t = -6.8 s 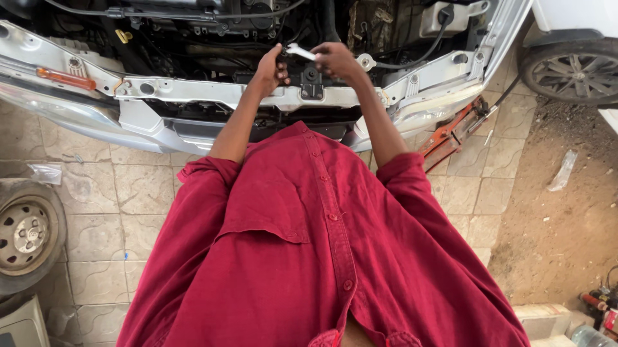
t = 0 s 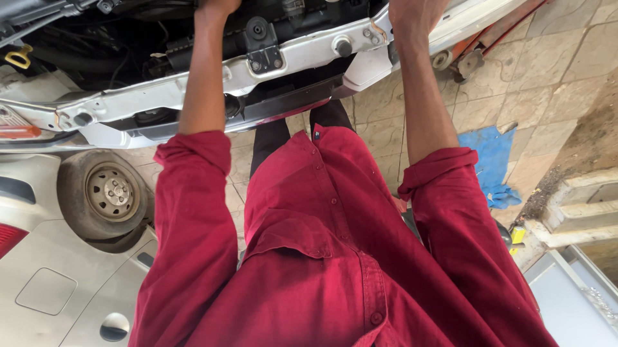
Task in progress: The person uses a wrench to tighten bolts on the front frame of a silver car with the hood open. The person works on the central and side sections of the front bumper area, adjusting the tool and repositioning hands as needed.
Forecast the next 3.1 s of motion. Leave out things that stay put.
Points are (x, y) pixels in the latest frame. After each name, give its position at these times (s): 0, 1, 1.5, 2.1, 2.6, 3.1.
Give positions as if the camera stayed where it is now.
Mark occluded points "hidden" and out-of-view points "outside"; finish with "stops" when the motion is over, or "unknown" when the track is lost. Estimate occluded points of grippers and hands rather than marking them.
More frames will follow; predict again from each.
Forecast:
silver open-end wrench: hidden hidden outside outside outside (297, 2)
small black engine part: hidden hidden hidden hidden outside (241, 22)

